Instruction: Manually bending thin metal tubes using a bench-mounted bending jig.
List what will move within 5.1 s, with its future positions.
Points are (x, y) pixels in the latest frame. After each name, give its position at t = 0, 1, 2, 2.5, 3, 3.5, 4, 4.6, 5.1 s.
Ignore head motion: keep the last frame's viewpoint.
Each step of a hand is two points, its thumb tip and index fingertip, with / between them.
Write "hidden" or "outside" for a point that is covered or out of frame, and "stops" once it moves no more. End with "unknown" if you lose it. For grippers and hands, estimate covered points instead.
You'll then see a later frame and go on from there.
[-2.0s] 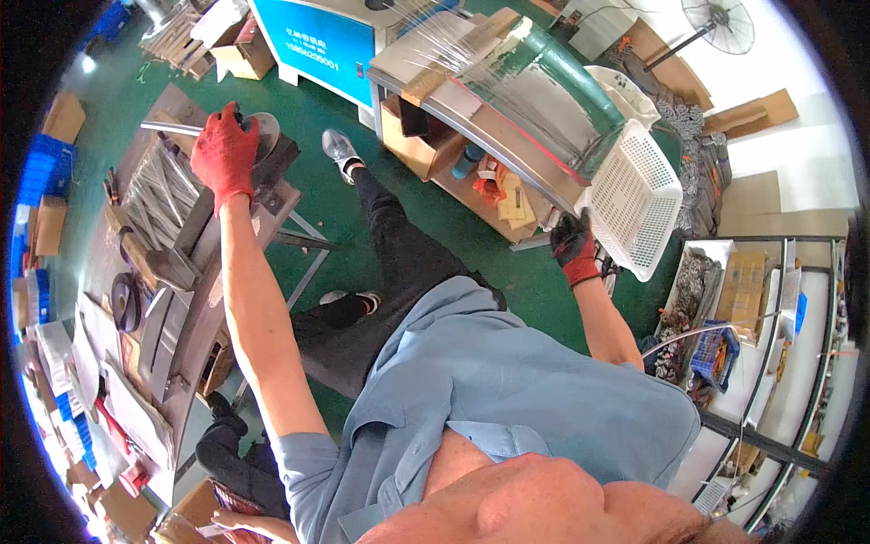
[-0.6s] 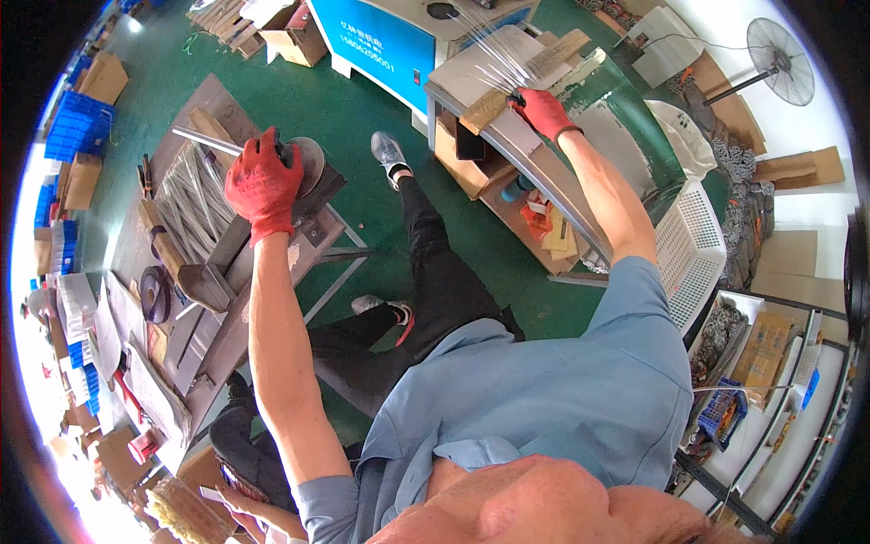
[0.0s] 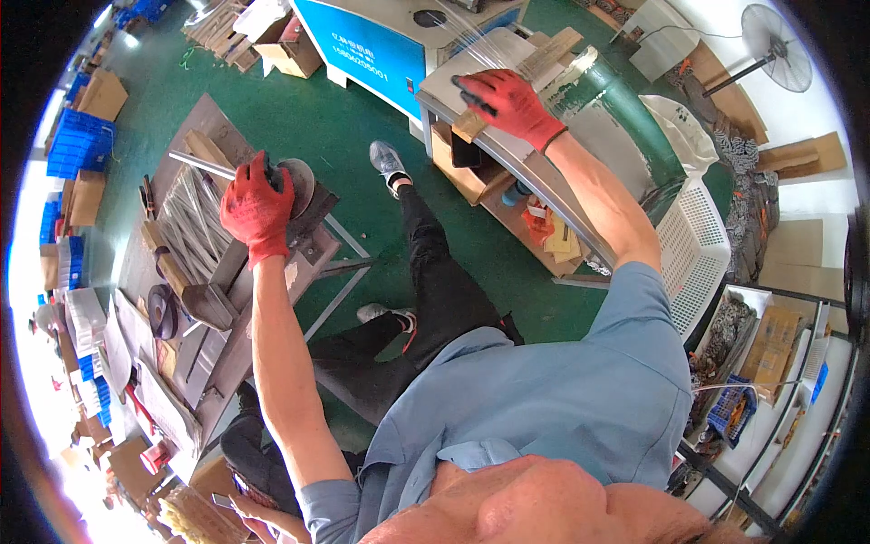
bundle of thin metal tubes: (503, 71) (524, 98) (583, 55) (663, 87) (657, 92) (656, 108) (666, 126) (678, 102) (452, 66)
left hand: (281, 170)/(264, 153) (278, 172)/(263, 156) (286, 164)/(264, 150) (286, 163)/(266, 147) (285, 162)/(266, 148) (280, 163)/(262, 150) (288, 154)/(269, 140) (281, 168)/(254, 148) (455, 177)/(380, 124)
right hand: (471, 101)/(459, 77) (508, 115)/(531, 95) (557, 33)/(569, 41) (688, 37)/(685, 45) (674, 59)/(680, 61) (688, 71)/(682, 72) (694, 89)/(692, 88) (725, 57)/(707, 44) outside

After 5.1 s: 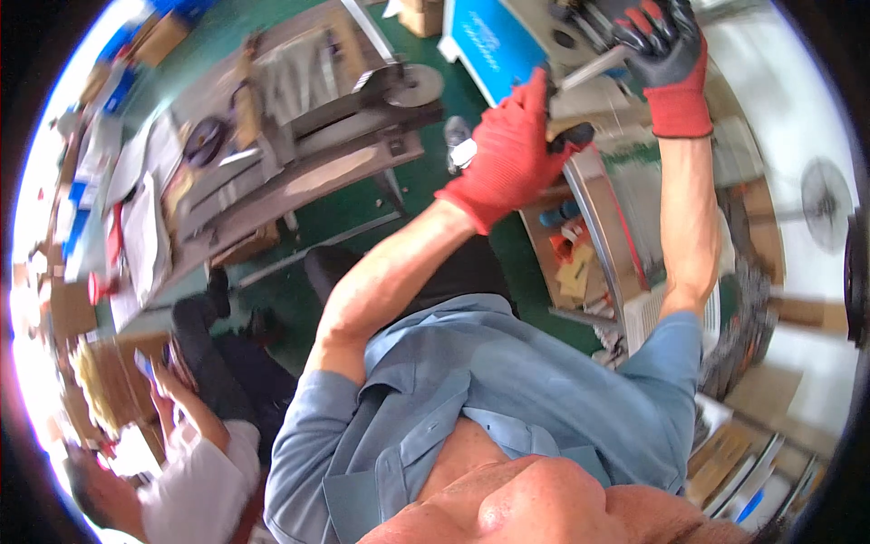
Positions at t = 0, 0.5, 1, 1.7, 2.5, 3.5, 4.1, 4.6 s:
bundle of thin metal tubes: (598, 65) (388, 14) (273, 43) outside outside outside outside outside
left hand: (564, 132)/(537, 71) (383, 93)/(380, 73) (340, 72)/(336, 55) (352, 106)/(343, 88) (350, 108)/(344, 88) (355, 110)/(348, 91) (352, 111)/(346, 91) (339, 100)/(335, 79)
right hand: (686, 11)/(669, 4) outside outside unknown

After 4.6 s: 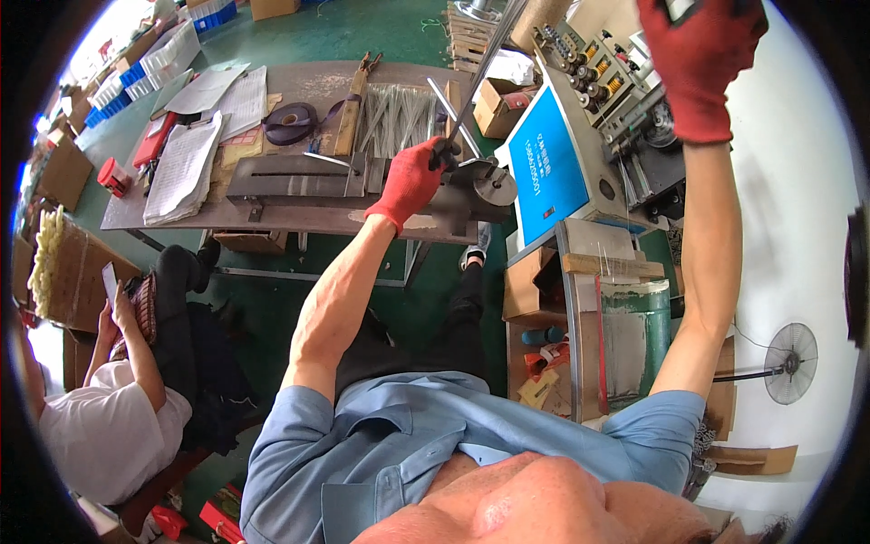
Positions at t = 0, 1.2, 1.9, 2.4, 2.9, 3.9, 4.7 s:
bundle of thin metal tubes: (489, 57) (462, 172) (464, 179) (462, 181) (477, 180) stops
left hand: (435, 166)/(441, 148) (394, 197)/(395, 189) (412, 190)/(416, 175) (407, 189)/(414, 171) (435, 187)/(435, 172) stops

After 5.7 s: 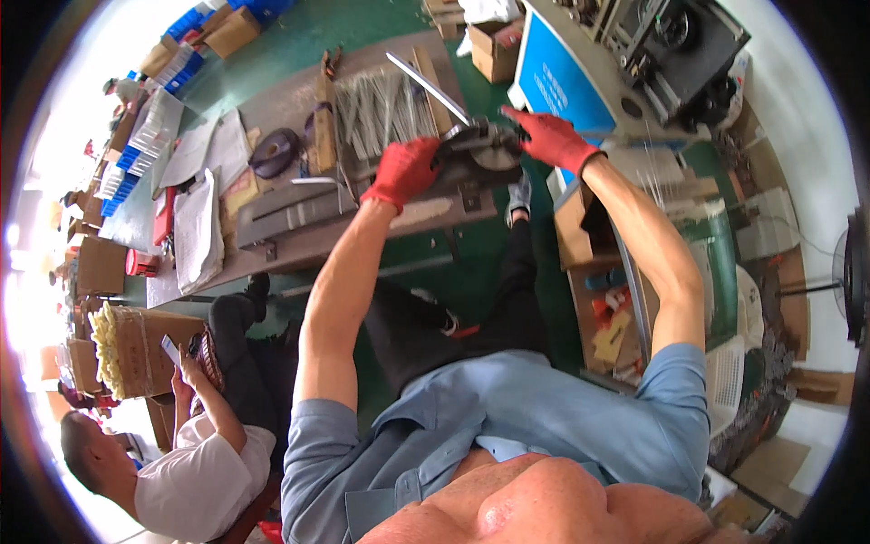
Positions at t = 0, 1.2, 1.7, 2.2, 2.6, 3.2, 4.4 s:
bundle of thin metal tubes: (487, 139) (504, 143) (494, 156) (474, 155) (464, 156) (468, 155) (374, 129)
metal lever handle of bending jig: (428, 88) (563, 164) (502, 251) (414, 220) (401, 201) (454, 247) (553, 168)
left hand: (441, 162)/(436, 148) (449, 161)/(442, 147) (449, 160)/(444, 145) (435, 159)/(439, 149) (419, 168)/(431, 154) (435, 181)/(436, 156) (369, 123)/(389, 112)
right hand: (522, 143)/(506, 111) (578, 195)/(581, 160) (513, 218)/(496, 225) (439, 203)/(433, 204) (421, 190)/(418, 199) (476, 213)/(467, 213) (573, 199)/(574, 177)

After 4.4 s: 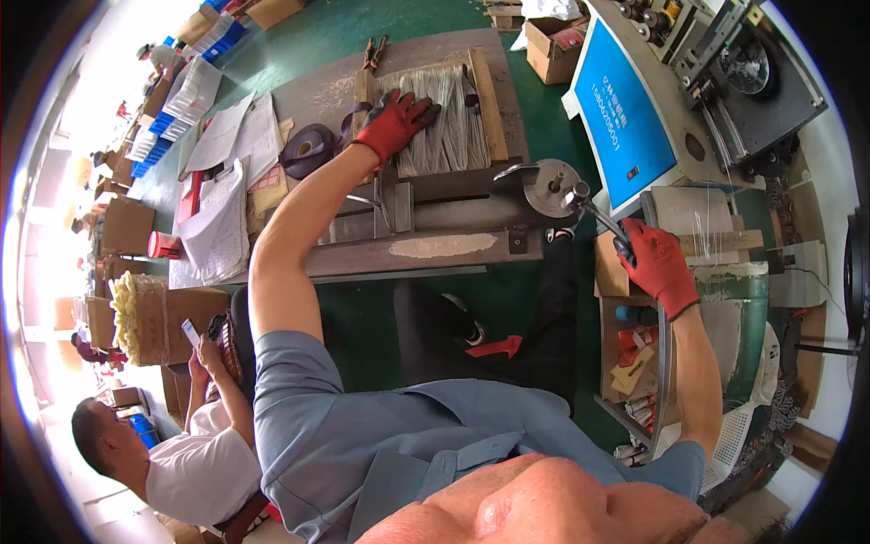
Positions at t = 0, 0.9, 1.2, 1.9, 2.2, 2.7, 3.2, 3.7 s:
metal lever handle of bending jig: (612, 228) (615, 223) (624, 200) (566, 104) (529, 83) (510, 85) stops
left hand: (409, 125)/(432, 114) (397, 104)/(406, 73) (513, 106)/(504, 64) (586, 174)/(590, 131) (580, 167)/(574, 141) (577, 159)/(566, 145) (574, 163)/(560, 147) (559, 156)/(551, 133)
right hand: (622, 248)/(627, 225) (619, 237)/(626, 208) (624, 215)/(627, 188) (534, 292)/(535, 295) (535, 297)/(535, 298) (537, 296)/(536, 296) (531, 300)/(532, 302) (518, 301)/(520, 303)

